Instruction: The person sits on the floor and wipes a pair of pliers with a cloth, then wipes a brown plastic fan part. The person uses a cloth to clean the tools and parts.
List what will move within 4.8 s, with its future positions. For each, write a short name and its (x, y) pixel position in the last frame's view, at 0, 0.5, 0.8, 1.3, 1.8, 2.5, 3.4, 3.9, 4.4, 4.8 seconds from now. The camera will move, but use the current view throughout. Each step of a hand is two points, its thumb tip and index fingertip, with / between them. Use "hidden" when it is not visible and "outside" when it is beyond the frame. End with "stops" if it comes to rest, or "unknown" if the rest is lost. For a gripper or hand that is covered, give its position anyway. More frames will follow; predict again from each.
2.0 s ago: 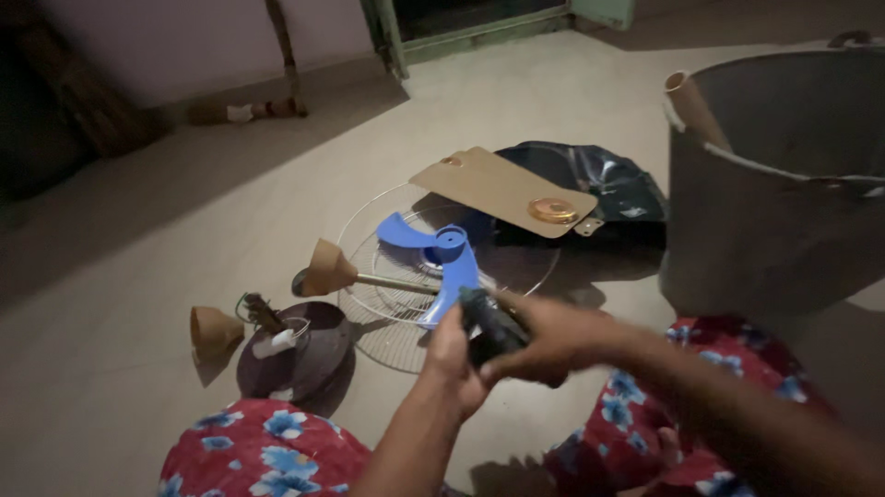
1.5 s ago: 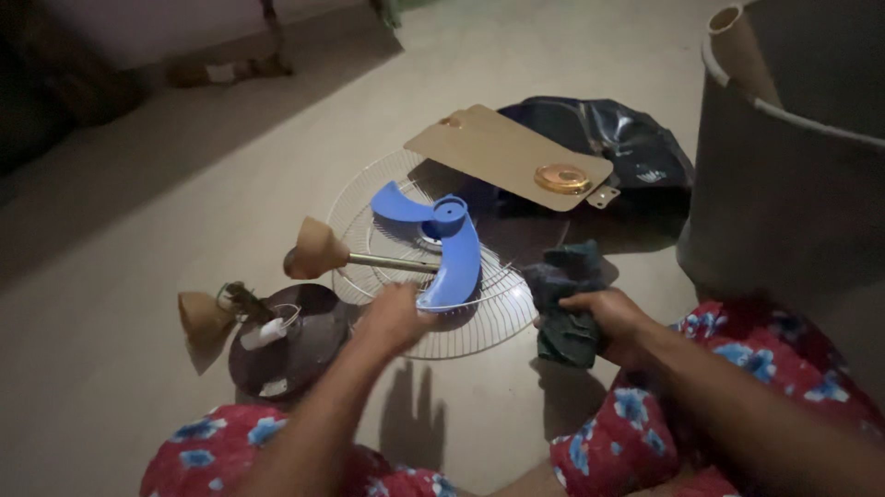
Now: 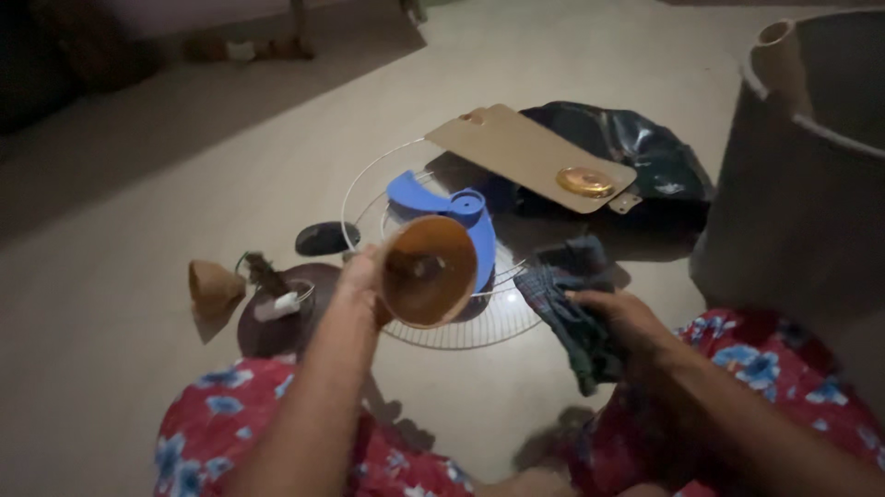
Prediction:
dark cleaning cloth: (570, 306) (493, 328) (486, 299) (486, 326) (505, 271) (506, 262) (513, 253) (485, 234) (514, 214) (538, 282)
brown plastic fan canopy on metal rod: (423, 269) (426, 292) (437, 290) (422, 273) (422, 262) (434, 254) (441, 258) (454, 254) (432, 252) (426, 249)
left hand: (377, 242)/(413, 240) (370, 262)/(403, 259) (394, 269)/(428, 260) (359, 260)/(394, 257) (363, 253)/(391, 251) (365, 226)/(393, 230) (386, 256)/(401, 253) (403, 242)/(443, 226) (388, 229)/(419, 220) (374, 239)/(406, 218)
right hand: (564, 293)/(553, 312) (498, 326)/(494, 303) (488, 284)/(484, 253) (493, 310)/(480, 302) (533, 260)/(530, 268) (536, 246)/(556, 232) (520, 236)/(530, 215) (500, 240)/(490, 247) (535, 203)/(522, 194) (538, 254)/(539, 214)

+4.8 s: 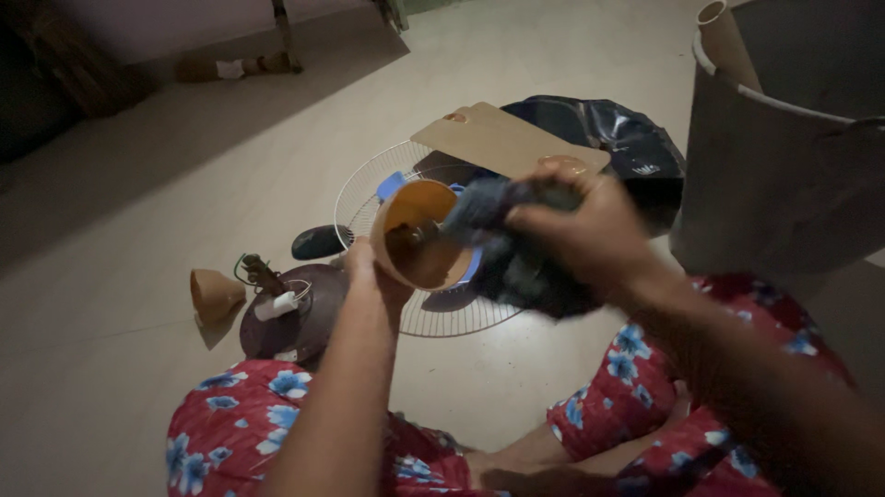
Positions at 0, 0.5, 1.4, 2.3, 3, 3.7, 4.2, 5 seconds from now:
dark cleaning cloth: (520, 248) (473, 291) (464, 323) (489, 321) (473, 326) (553, 273) (537, 285) (498, 246)
brown plastic fan canopy on metal rod: (422, 235) (436, 238) (438, 233) (453, 235) (455, 253) (445, 259) (436, 253) (468, 281)
left hand: (372, 225)/(402, 206) (363, 225)/(392, 221) (387, 219)/(430, 206) (411, 220)/(455, 213) (427, 228)/(455, 223) (414, 233)/(447, 225) (408, 223)/(440, 211) (437, 225)/(473, 231)
right hand: (518, 222)/(519, 187) (470, 309)/(457, 279) (441, 305)/(429, 285) (452, 292)/(439, 281) (464, 335)/(438, 290) (527, 247)/(502, 234) (519, 253)/(487, 246) (515, 257)/(478, 218)

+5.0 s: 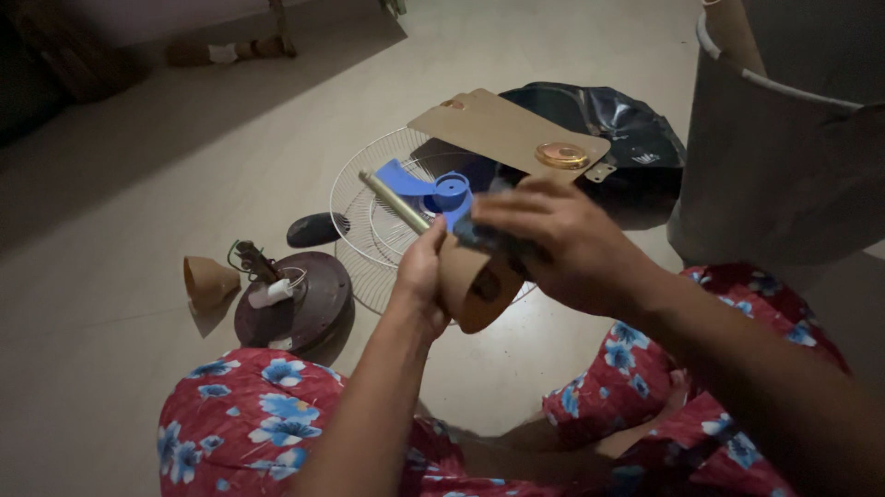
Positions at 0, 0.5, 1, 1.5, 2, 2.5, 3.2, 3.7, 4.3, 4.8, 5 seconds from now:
dark cleaning cloth: (498, 237) (479, 257) (510, 248) (536, 290) (511, 248) (537, 249) (529, 270) (558, 295) (536, 311) (540, 290) (522, 327)
brown plastic fan canopy on metal rod: (467, 273) (459, 283) (481, 272) (472, 280) (478, 282) (486, 269) (457, 263) (486, 262) (492, 288) (493, 270) (466, 272)
left hand: (436, 216)/(473, 222) (446, 211)/(460, 221) (448, 209)/(467, 233) (427, 219)/(460, 239) (461, 232)/(470, 237) (469, 217)/(481, 229) (443, 227)/(453, 219) (454, 198)/(487, 218) (458, 204)/(431, 194) (448, 254)/(466, 257) (435, 255)/(448, 251)
right hand: (516, 248)/(478, 208) (512, 289)/(460, 251) (515, 261)/(486, 227) (510, 276)/(498, 262) (506, 261)/(488, 226) (538, 259)/(525, 212) (530, 261)/(499, 241) (523, 231)/(514, 249) (497, 250)/(501, 249) (516, 234)/(510, 224) (507, 270)/(498, 279)

